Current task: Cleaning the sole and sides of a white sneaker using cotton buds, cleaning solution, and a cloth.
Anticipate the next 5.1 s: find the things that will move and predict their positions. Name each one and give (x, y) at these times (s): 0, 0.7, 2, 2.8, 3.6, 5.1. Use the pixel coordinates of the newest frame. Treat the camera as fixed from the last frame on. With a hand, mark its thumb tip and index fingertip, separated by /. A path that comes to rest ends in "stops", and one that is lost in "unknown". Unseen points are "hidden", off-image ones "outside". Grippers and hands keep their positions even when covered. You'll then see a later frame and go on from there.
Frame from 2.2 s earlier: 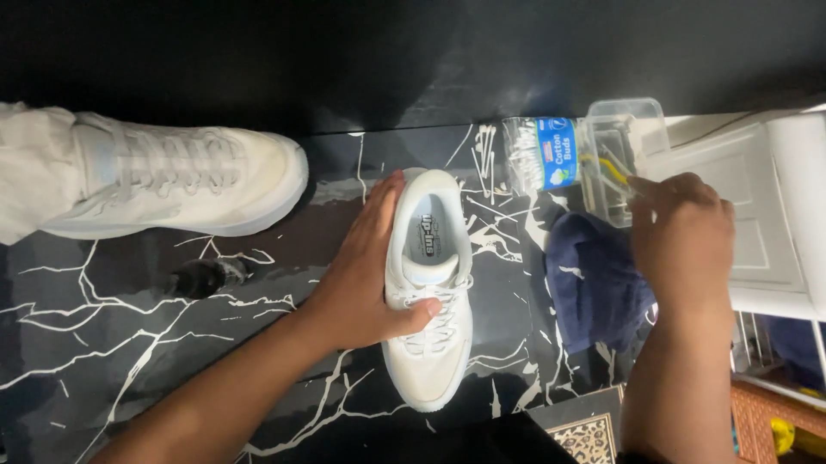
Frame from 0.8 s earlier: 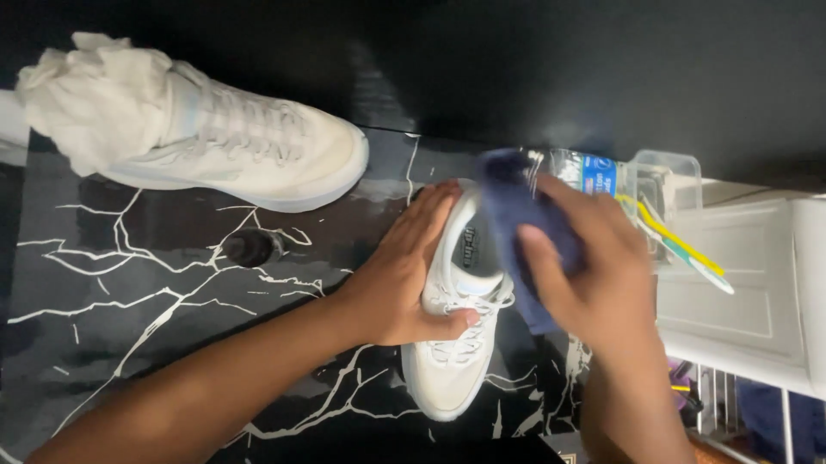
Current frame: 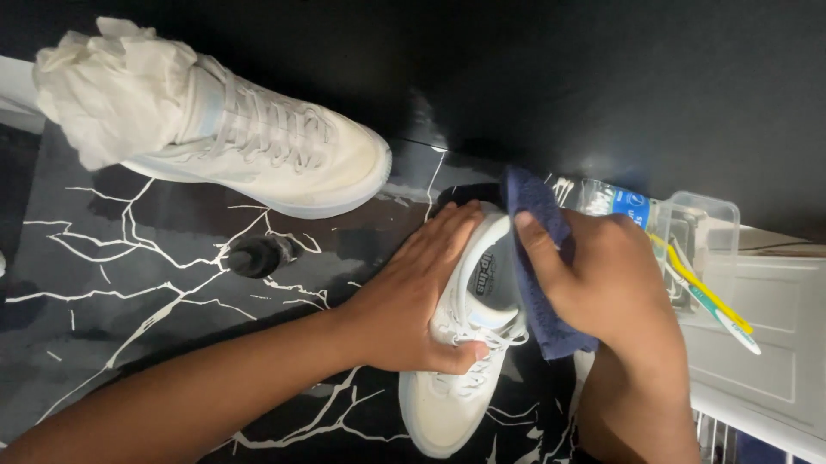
white sneaker with visible grey insole: (465, 329) (466, 334) (464, 345) (472, 345) (471, 340) (475, 338)
navy blue cloth: (545, 258) (489, 218) (460, 235) (503, 217) (517, 231) (498, 220)
left hand: (482, 356)/(480, 213) (480, 357)/(478, 222) (476, 356)/(482, 235) (481, 357)/(488, 219) stops
right hand: (523, 222)/(569, 270) (470, 227)/(499, 196) (473, 290)/(456, 233) (532, 203)/(519, 168) (510, 224)/(531, 222) (532, 247)/(522, 205)

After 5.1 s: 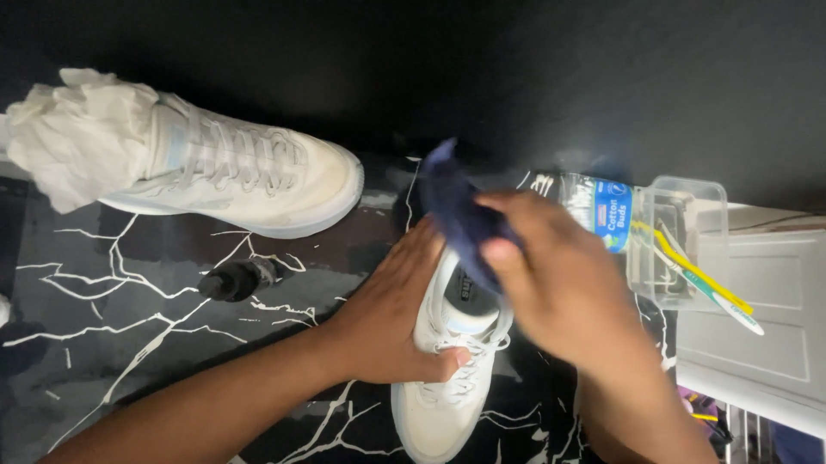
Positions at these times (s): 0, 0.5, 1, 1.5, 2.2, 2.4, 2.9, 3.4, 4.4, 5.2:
navy blue cloth: (465, 222) (485, 229) (467, 223) (495, 240) (497, 239) (493, 237) (522, 251) (549, 233) (471, 213) (446, 237)
left hand: (467, 357)/(457, 224) (468, 354)/(457, 216) (465, 357)/(467, 230) (469, 358)/(463, 219) (466, 360)/(465, 223) (468, 360)/(462, 217) (467, 360)/(456, 223) (465, 361)/(456, 224) (465, 362)/(454, 224) (458, 359)/(460, 244)
right hand: (492, 245)/(487, 204) (488, 232)/(501, 199) (460, 243)/(494, 200) (506, 247)/(495, 206) (506, 251)/(491, 215) (475, 251)/(496, 223) (501, 238)/(494, 230) (537, 231)/(526, 218) (456, 237)/(480, 221) (438, 251)/(462, 201)

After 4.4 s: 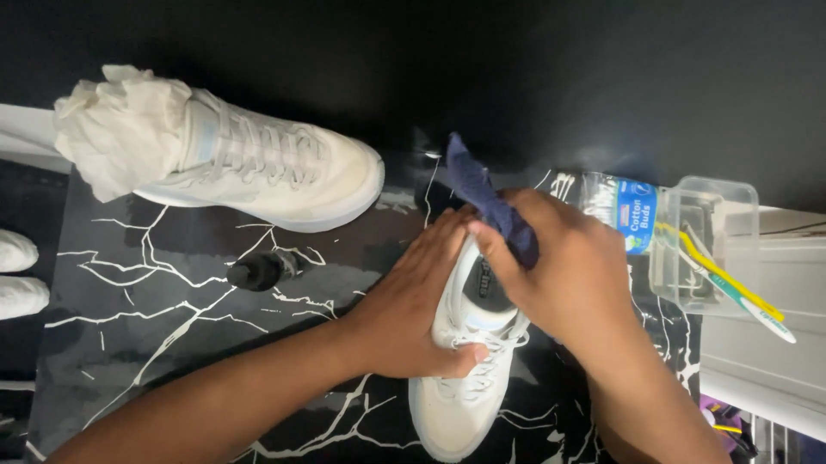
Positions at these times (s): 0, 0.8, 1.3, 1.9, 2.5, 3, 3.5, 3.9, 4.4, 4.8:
navy blue cloth: (493, 206) (467, 230) (506, 242) (498, 236) (519, 252) (600, 251) (485, 220) (511, 220) (548, 241) (484, 224)
left hand: (482, 355)/(474, 217) (476, 352)/(480, 238) (484, 350)/(480, 223) (482, 350)/(476, 215) stops
right hand: (477, 229)/(502, 214) (459, 243)/(483, 194) (519, 232)/(508, 206) (490, 235)/(500, 205) (512, 241)/(501, 211) (599, 226)/(578, 193) (457, 257)/(494, 203) (485, 222)/(507, 223) (527, 192)/(550, 232) (490, 225)/(496, 212)

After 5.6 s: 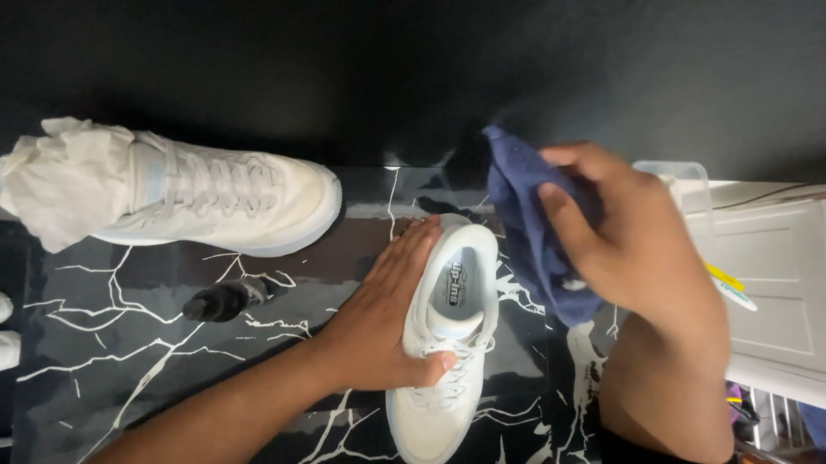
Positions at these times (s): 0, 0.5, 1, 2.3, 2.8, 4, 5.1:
white sneaker with visible grey insole: (445, 343) (442, 338) (439, 343) (441, 342) (445, 348) (435, 313) (417, 278)
navy blue cloth: (542, 222) (444, 230) (439, 232) (691, 312) (597, 362) (563, 358) (578, 348)
left hand: (449, 361)/(435, 231) (447, 353)/(439, 227) (449, 351)/(430, 223) (452, 362)/(431, 231) (456, 362)/(441, 234) (449, 362)/(393, 228) (423, 308)/(374, 232)
right hand: (546, 193)/(537, 170) (445, 238)/(440, 210) (437, 221)/(456, 226) (793, 290)/(774, 256) (517, 390)/(540, 349) (448, 443)/(471, 341) (542, 336)/(571, 343)

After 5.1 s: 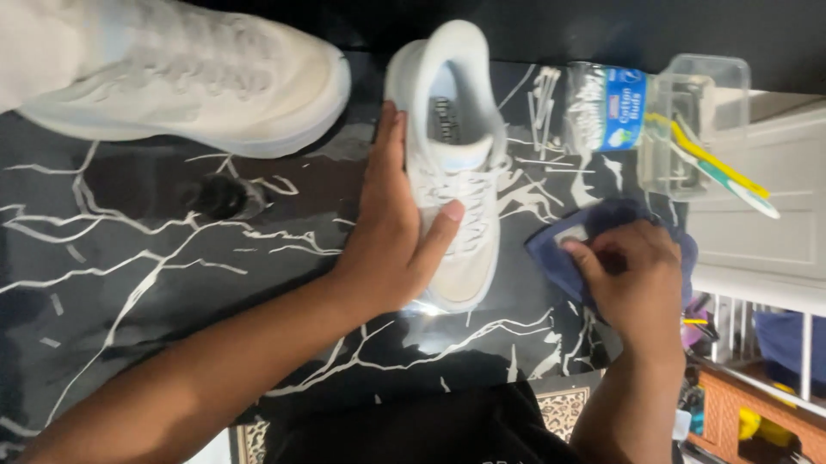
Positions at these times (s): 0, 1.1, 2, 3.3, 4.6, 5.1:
navy blue cloth: (607, 255) (649, 264) stops
white cotton bud: hidden hidden (571, 171) (502, 191) (478, 208) (481, 211)
left hand: (457, 206)/(399, 118) (455, 189)/(425, 102) (451, 189)/(426, 106) (457, 207)/(459, 190) (455, 213)/(454, 208) (456, 215)/(452, 215)
right hand: (565, 247)/(595, 253) (567, 128)/(592, 111) (570, 180)/(568, 174) (483, 211)/(480, 202) (481, 218)/(479, 229) (485, 223)/(482, 220)

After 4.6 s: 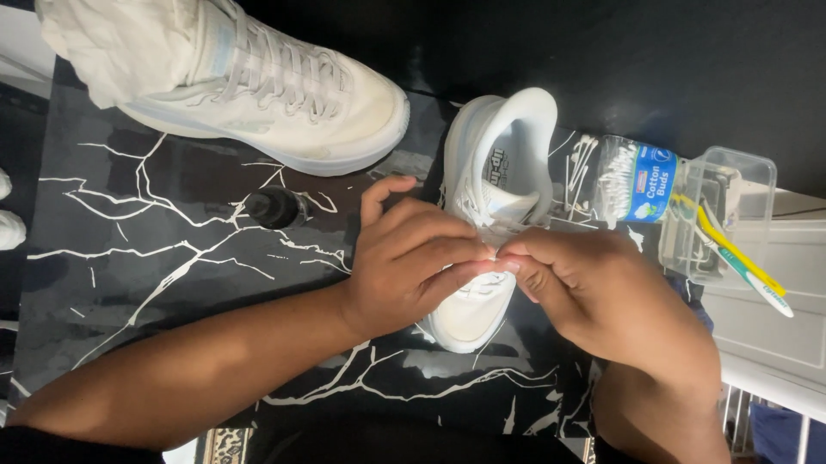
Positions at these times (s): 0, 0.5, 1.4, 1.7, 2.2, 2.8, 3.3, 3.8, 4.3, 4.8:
white cotton bud: (508, 258) (512, 261) (511, 257) (540, 276) (689, 222) (736, 244) (719, 224) (734, 229) (732, 226) (725, 229)
small spray bottle with black top: (276, 208) (276, 208) (276, 208) (276, 208) (276, 208) (581, 236) (617, 224) (620, 239) (613, 239) (606, 241)
left hand: (489, 260)/(487, 254) (489, 261)/(484, 260) (488, 259)/(483, 258) (506, 300)/(502, 242) (354, 240)/(210, 146) (634, 298)/(685, 118) (701, 256)/(732, 154) (700, 273)/(742, 170) (689, 270)/(726, 175) (677, 266)/(708, 178)
right hand: (511, 268)/(506, 277) (514, 274)/(511, 270) (499, 275)/(504, 267) (528, 292)/(532, 287) (695, 235)/(683, 225) (745, 252)/(723, 250) (717, 222)/(705, 230) (709, 227)/(702, 231) (701, 223)/(697, 227) (689, 227)/(692, 228)

